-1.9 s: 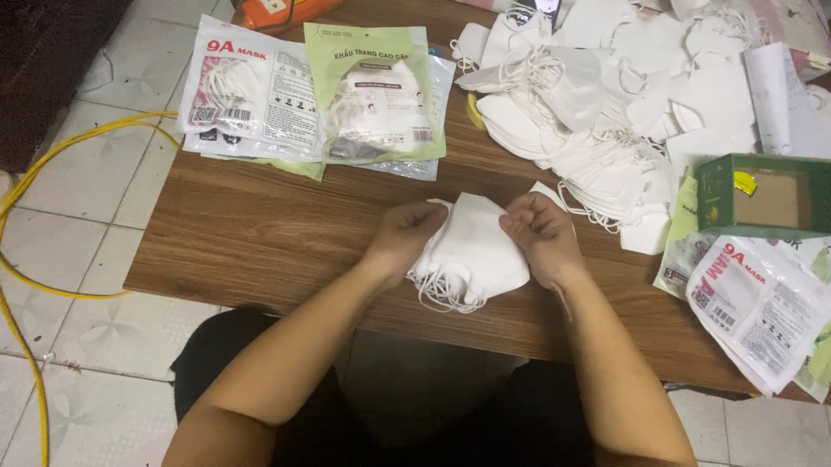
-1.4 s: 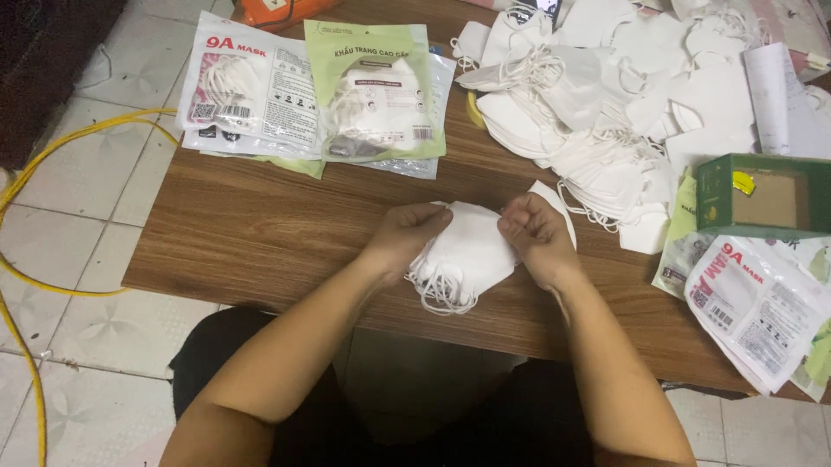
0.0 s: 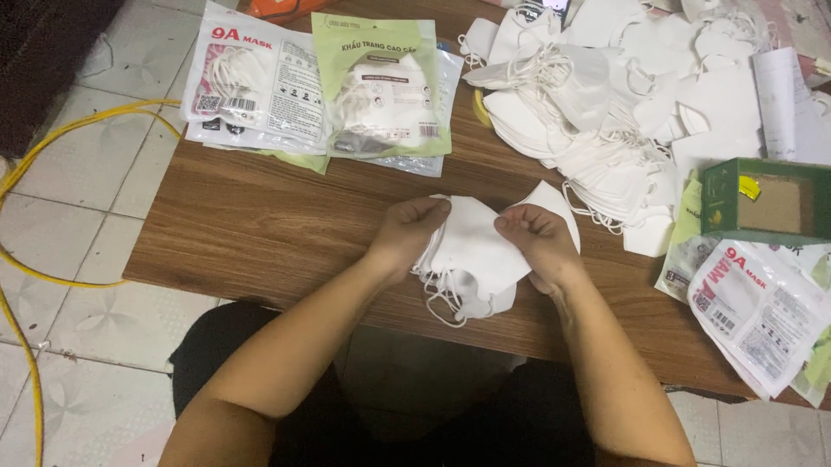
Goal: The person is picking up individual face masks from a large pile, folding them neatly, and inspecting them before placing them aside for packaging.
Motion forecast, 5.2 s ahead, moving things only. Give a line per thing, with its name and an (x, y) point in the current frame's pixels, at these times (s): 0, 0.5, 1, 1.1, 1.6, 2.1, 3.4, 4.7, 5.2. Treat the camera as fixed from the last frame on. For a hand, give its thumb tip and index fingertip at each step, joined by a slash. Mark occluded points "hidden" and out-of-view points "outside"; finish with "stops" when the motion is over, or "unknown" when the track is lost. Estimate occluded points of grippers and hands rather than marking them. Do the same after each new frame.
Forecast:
stack of white face masks: (461, 263) (457, 247) (424, 211) (429, 213) (449, 253) (459, 242) (445, 247) (448, 246) (454, 248)
white folded face mask: (478, 248) (462, 240) hidden hidden hidden hidden hidden hidden hidden
white folded face mask: (549, 208) (549, 208) (549, 199) (535, 209) (483, 254) (466, 236) hidden hidden hidden
white folded face mask: hidden hidden hidden hidden (538, 213) (538, 213) (501, 248) (455, 235) hidden
white folded face mask: hidden hidden hidden hidden hidden hidden (533, 192) (538, 200) (471, 242)
left hand: (443, 207)/(449, 208) (431, 194)/(438, 196) (407, 175)/(410, 173) (416, 180)/(420, 176) (454, 214)/(453, 214) (450, 213)/(451, 210) (442, 215)/(456, 204) (434, 201)/(432, 203) (435, 201)/(443, 203)
right hand: (497, 223)/(501, 222) (483, 246)/(505, 213) (575, 194)/(576, 189) (567, 197)/(570, 192) (494, 231)/(499, 231) (541, 207)/(544, 203) (519, 221)/(520, 212) (563, 192)/(564, 188) (485, 224)/(489, 230)

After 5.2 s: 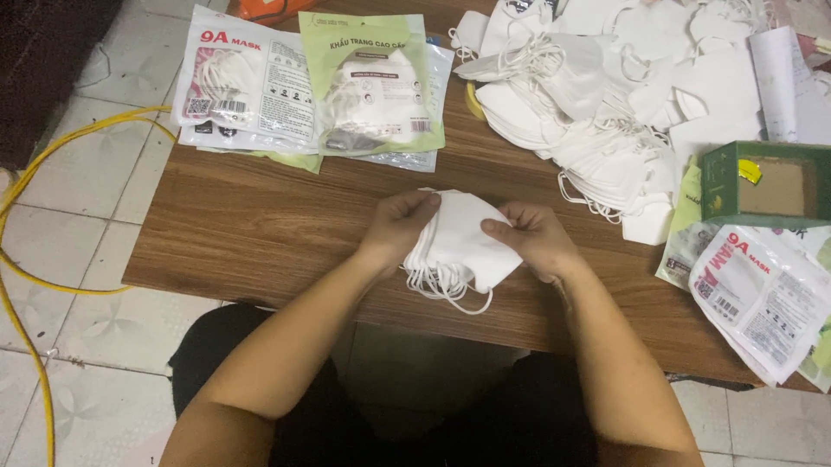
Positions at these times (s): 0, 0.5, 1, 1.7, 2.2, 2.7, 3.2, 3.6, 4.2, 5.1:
stack of white face masks: (454, 245) (459, 245) (459, 240) (457, 241) (458, 247) (457, 249) (458, 248) (447, 245) (461, 247) (467, 260)
bundle of white face masks: (606, 166) (606, 166) (610, 158) (621, 161) (589, 193) (574, 198) stops
white folded face mask: hidden hidden hidden hidden hidden (580, 197) (577, 199) (518, 228) (480, 238) hidden
left hand: (434, 198)/(442, 200) (436, 201)/(441, 204) (436, 196)/(438, 199) (435, 196)/(438, 201) (437, 202)/(439, 206) (440, 204)/(442, 207) (441, 203)/(443, 208) (437, 200)/(440, 204) (441, 204)/(445, 206) (452, 214)/(452, 214)
right hand: (484, 220)/(489, 226) (502, 207)/(500, 205) (595, 194)/(614, 147) (638, 167)/(648, 143) (610, 191)/(626, 184) (603, 204)/(618, 188) (612, 186)/(612, 164) (543, 204)/(534, 185) (499, 218)/(493, 204) (577, 201)/(606, 184)

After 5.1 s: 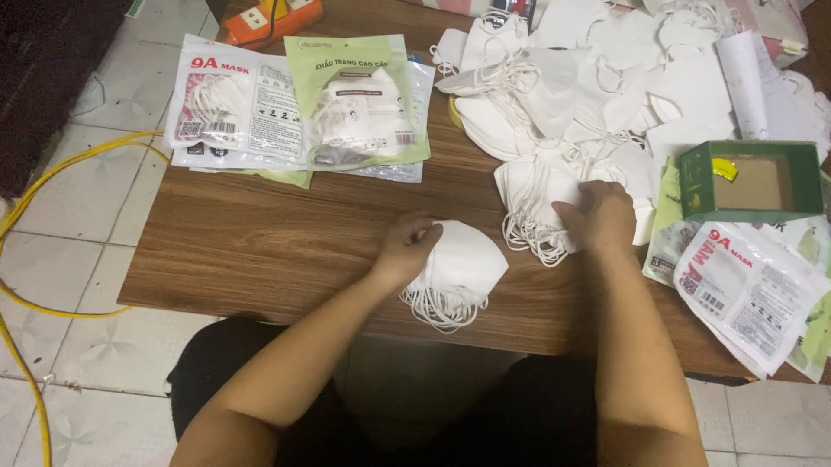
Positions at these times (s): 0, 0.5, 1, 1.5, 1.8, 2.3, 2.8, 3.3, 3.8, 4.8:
stack of white face masks: (454, 269) (457, 265) (450, 263) (438, 263) (449, 265) (451, 269) (454, 262) stops
white folded face mask: hidden (557, 202) (562, 213) (499, 260) (471, 259) (468, 263) hidden hidden hidden hidden
right hand: (559, 207)/(585, 189) (558, 211)/(582, 190) (559, 214)/(568, 207) (493, 250)/(496, 224) (467, 246)/(475, 238) (463, 248)/(473, 247) (502, 214)/(501, 203) (557, 210)/(587, 185) (559, 212)/(572, 197) (573, 192)/(569, 186)

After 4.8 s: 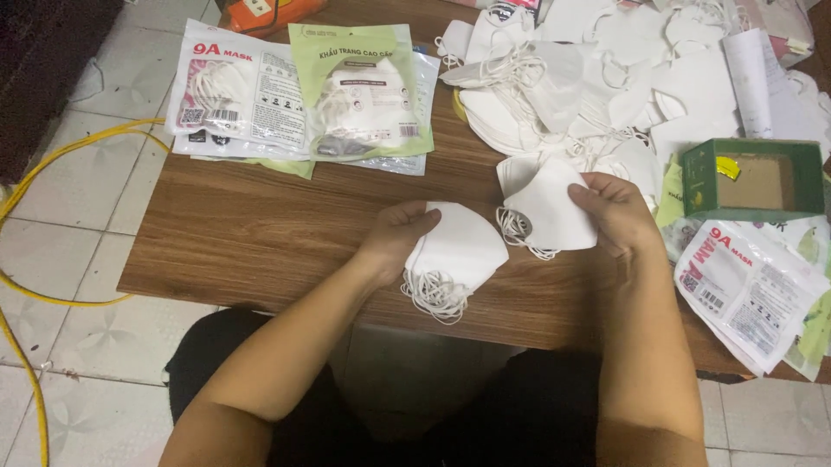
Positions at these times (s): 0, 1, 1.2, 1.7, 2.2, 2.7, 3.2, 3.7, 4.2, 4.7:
white folded face mask: (552, 208) (475, 258) hidden hidden hidden hidden hidden hidden hidden hidden
white folded face mask: hidden hidden hidden hidden (558, 203) (482, 253) (469, 257) hidden hidden hidden
white folded face mask: hidden hidden hidden hidden hidden hidden hidden hidden (558, 201) (509, 237)
right hand: (577, 191)/(573, 184) (475, 234)/(477, 229) (524, 197)/(530, 185) (553, 205)/(587, 181) (573, 187)/(584, 183) (482, 223)/(487, 223) (466, 229)/(472, 231) (557, 206)/(586, 181) (557, 203)/(586, 181) (514, 207)/(514, 205)

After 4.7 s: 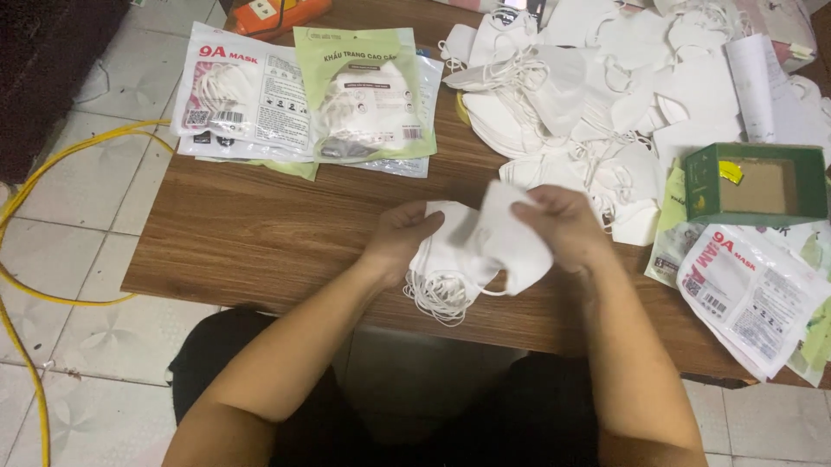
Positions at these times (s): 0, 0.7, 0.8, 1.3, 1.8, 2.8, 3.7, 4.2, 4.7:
stack of white face masks: (448, 257) (460, 261) (460, 261) (464, 256) (463, 258) (457, 259) (454, 262) (457, 261) (396, 199)
white folded face mask: (510, 237) (475, 254) (475, 254) hidden hidden hidden hidden hidden hidden
white folded face mask: hidden hidden hidden hidden (560, 202) (556, 200) (483, 253) (474, 255) hidden
left hand: (442, 215)/(443, 210) (449, 219)/(450, 213) (449, 220)/(450, 214) (440, 214)/(442, 209) (443, 220)/(444, 215) (441, 220)/(440, 213) (444, 219)/(443, 213) (447, 223)/(443, 212) (347, 172)/(350, 155)
right hand: (516, 208)/(516, 206) (473, 232)/(477, 228) (470, 231)/(475, 228) (564, 196)/(580, 182) (561, 208)/(592, 185) (567, 197)/(581, 184) (482, 230)/(485, 234) (469, 232)/(474, 236) (446, 273)/(469, 234)

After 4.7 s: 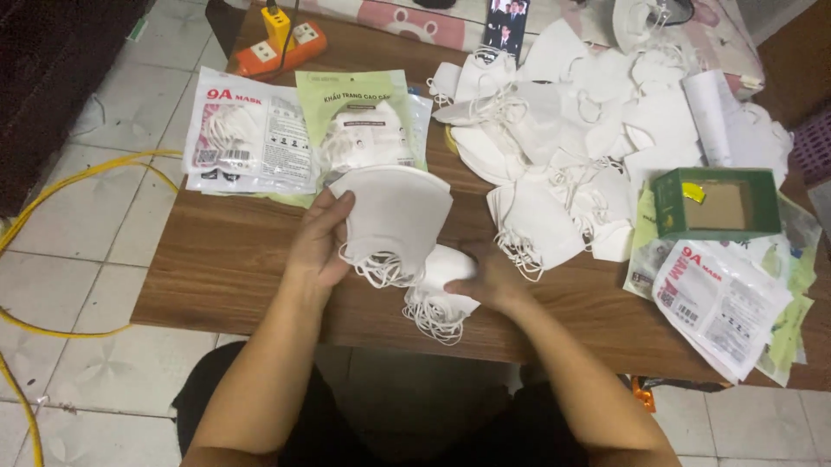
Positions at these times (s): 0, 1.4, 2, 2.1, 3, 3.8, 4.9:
stack of white face masks: (393, 223) (431, 266) (442, 267) (447, 265) (448, 264) (449, 276) (438, 268)
white folded face mask: (545, 223) (499, 245) (446, 259) (452, 259) hidden hidden hidden
white folded face mask: hidden hidden (570, 195) (570, 195) (570, 195) (540, 218) (478, 263)
left hand: (348, 201)/(349, 185) (420, 246)/(429, 235) (420, 240)/(423, 237) (424, 239)/(429, 237) (422, 239)/(425, 234) (433, 245)/(431, 241) (419, 233)/(424, 227)
right hand: (442, 288)/(461, 251) (521, 227)/(519, 223) (546, 329)/(533, 308) (565, 325)/(547, 295) (601, 127)/(572, 78) (535, 235)/(565, 219) (498, 241)/(501, 232)

